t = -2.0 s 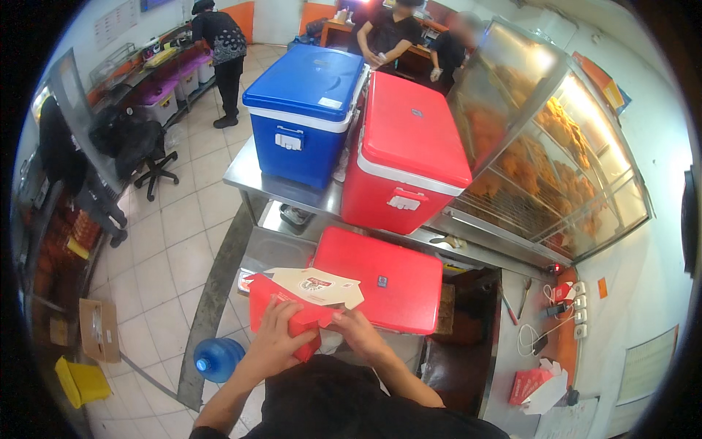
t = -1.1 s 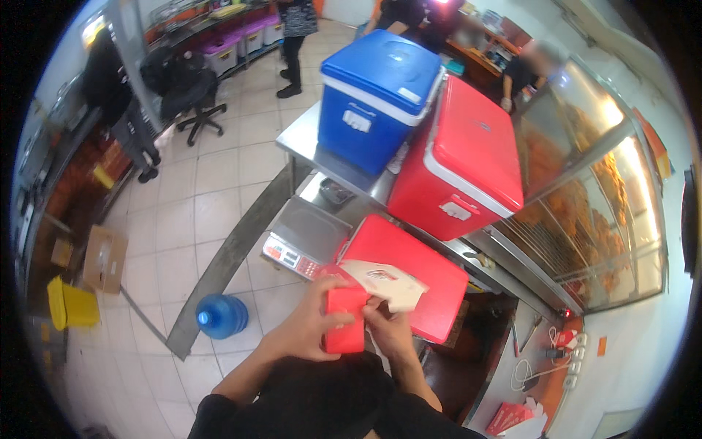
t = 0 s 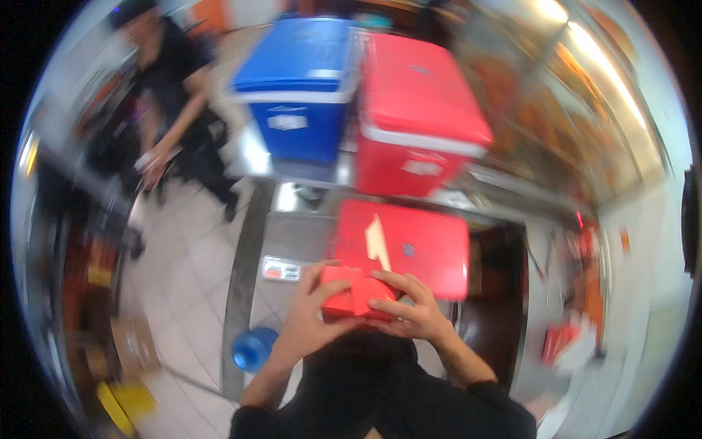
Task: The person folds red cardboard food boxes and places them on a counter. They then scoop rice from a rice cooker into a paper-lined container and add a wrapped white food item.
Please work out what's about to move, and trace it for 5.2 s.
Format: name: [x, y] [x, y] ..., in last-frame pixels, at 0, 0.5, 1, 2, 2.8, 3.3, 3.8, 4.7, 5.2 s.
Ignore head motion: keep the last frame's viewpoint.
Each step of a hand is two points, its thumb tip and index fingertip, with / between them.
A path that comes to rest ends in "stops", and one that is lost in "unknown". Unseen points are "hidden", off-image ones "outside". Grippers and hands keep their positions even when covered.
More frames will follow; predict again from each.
red cardboard food box: [359, 288] [476, 311] [534, 360] [569, 380] [565, 345] [573, 347] stops
red cardboard food box: hidden [543, 433] [543, 433] [543, 433] [543, 433] [523, 434] [528, 437] [584, 414] [553, 431]
left hand: [355, 321]/[344, 285] [453, 328]/[465, 307] [515, 370]/[533, 361] [564, 371]/[572, 365] [557, 336]/[563, 326] [588, 375]/[589, 378] unknown
right hand: [374, 320]/[372, 301] [461, 336]/[487, 319] [515, 379]/[537, 366] [544, 399]/[559, 399] outside outside outside [587, 406]/[584, 425] [558, 438]/outside

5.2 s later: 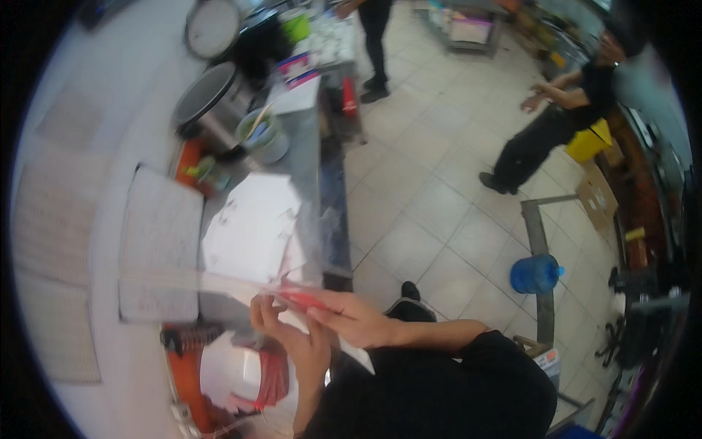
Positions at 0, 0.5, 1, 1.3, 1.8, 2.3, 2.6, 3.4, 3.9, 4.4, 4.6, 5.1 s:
red cardboard food box: [287, 296] [434, 141] [472, 176] [480, 133] [486, 68] [512, 47] [532, 42] [522, 89] [512, 94] [515, 92] [521, 92] [525, 94]
left hand: [312, 310]/[258, 296] [452, 223]/[424, 182] [446, 166]/[441, 160] [462, 133]/[464, 135] [453, 68]/[470, 77] [488, 57]/[497, 63] [505, 45]/[515, 52] [507, 83]/[508, 89] [489, 105]/[487, 108] [497, 99]/[492, 106] [503, 99]/[501, 106] [514, 97]/[510, 101]
right hand: [310, 314]/[286, 286] [434, 223]/[440, 178] [464, 240]/[491, 172] [475, 180]/[485, 143] [486, 95]/[491, 79] [507, 65]/[507, 54] [522, 51]/[519, 47] [530, 107]/[528, 114] [520, 93]/[521, 98] [516, 94]/[520, 98] [524, 97]/[527, 104] [520, 94]/[517, 99]

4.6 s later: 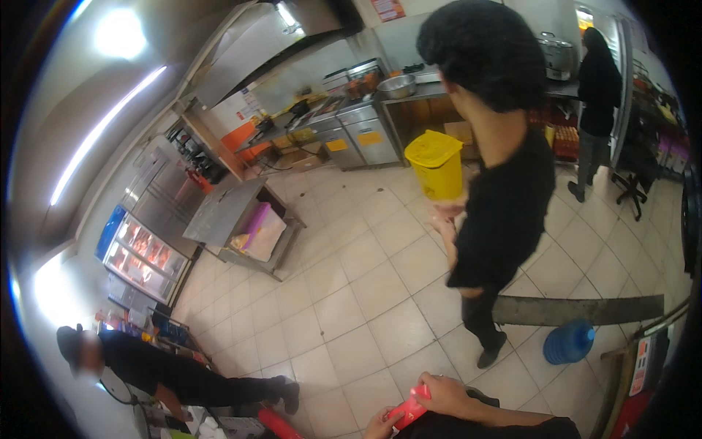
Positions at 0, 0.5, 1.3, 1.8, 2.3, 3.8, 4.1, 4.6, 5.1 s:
red cardboard food box: [408, 408] [417, 411] [385, 391] [380, 376] [382, 403] [341, 414] [344, 417] [344, 438] outside
left hand: [399, 411]/[404, 411] [408, 414]/[409, 413] [408, 414]/[381, 382] [400, 412]/[404, 391] [410, 432]/[396, 407] [364, 429]/[333, 415] [370, 428]/[349, 424] outside/[350, 435] outside
right hand: [415, 396]/[423, 386] [414, 421]/[414, 413] [392, 396]/[384, 395] [407, 374]/[400, 367] [387, 382]/[388, 376] [371, 416]/[344, 412] [374, 418]/[349, 402] [375, 435]/[345, 428] outside

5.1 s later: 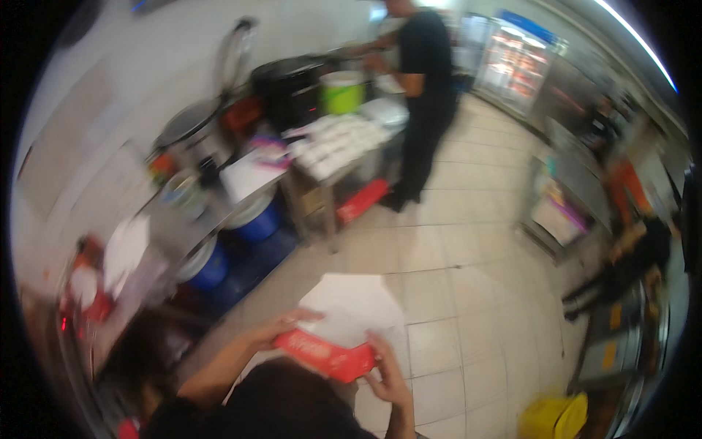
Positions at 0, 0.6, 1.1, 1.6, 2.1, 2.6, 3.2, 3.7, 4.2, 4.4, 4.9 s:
red cardboard food box: [338, 335] [155, 311] [77, 280] [95, 285] [92, 282] [92, 282] hidden hidden hidden hidden hidden
left hand: [297, 322]/[321, 316] [156, 350]/[151, 346] [91, 306]/[87, 304] [97, 307]/[94, 303] [94, 302]/[88, 299] [145, 278]/[140, 259] [160, 261]/[157, 247] [286, 227]/[291, 228] [304, 222]/[302, 229] [310, 225]/[312, 231] [337, 236]/[337, 236]
right hand: [360, 372]/[370, 339] [162, 350]/[173, 302] [165, 349]/[163, 328] [180, 359]/[187, 347] [237, 388]/[249, 385] [275, 399]/[277, 401] [334, 333]/[335, 338] [332, 256]/[336, 257] [372, 111]/[373, 111] [376, 92]/[374, 90] [381, 52]/[380, 51]

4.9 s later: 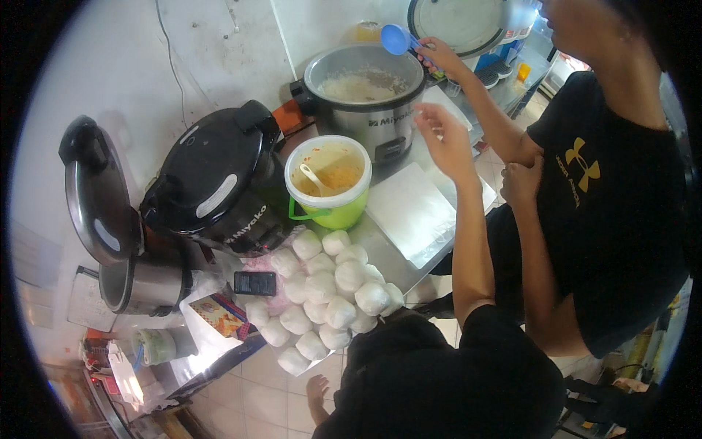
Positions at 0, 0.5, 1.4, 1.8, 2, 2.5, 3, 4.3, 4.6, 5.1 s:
blue plastic rice scoop: [397, 40] [397, 40] [361, 93] [353, 82] [345, 77] [335, 92] [346, 91] [353, 114] [353, 107] [360, 82]
left hand: [319, 377]/[320, 372] [328, 376]/[331, 373] [375, 376]/[376, 375] [379, 371]/[381, 370] [376, 371]/[378, 371] [373, 373]/[375, 372] [360, 378]/[370, 378] [373, 382]/[375, 381] stops
right hand: [421, 119]/[418, 108] [405, 55]/[399, 48] [365, 88]/[359, 86] [368, 86]/[360, 82] [359, 86]/[358, 83] [350, 98]/[345, 96] [363, 98]/[361, 98] [367, 124]/[366, 126] [360, 111]/[349, 115] [366, 86]/[350, 86]

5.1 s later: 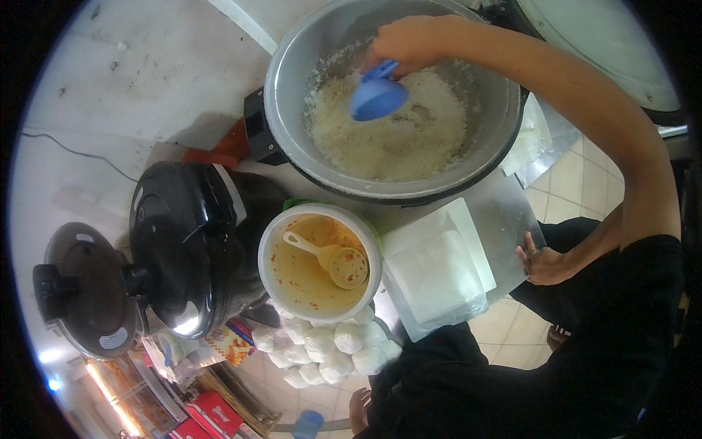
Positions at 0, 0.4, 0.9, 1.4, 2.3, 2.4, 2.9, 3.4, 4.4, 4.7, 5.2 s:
blue plastic rice scoop: [378, 97] [367, 78] [412, 87] [348, 85] [385, 84] [395, 96] [408, 154] [375, 150] [356, 123] [349, 126] [358, 75]
left hand: [364, 393]/[368, 389] [372, 394]/[371, 390] [372, 393]/[375, 389] [375, 392]/[377, 389] [374, 391]/[375, 387] [374, 391]/[375, 387] [374, 389]/[376, 385] [374, 380]/[376, 376] [373, 373]/[376, 369] [368, 375]/[371, 372] [356, 403]/[362, 400]
right hand: [398, 78]/[367, 73] [390, 68]/[379, 63] [447, 86]/[439, 84] [381, 71]/[351, 66] [425, 74]/[413, 69] [427, 85]/[423, 82] [440, 146]/[447, 147] [400, 139]/[401, 135] [382, 126]/[386, 120] [371, 126]/[374, 118] [399, 85]/[402, 79]

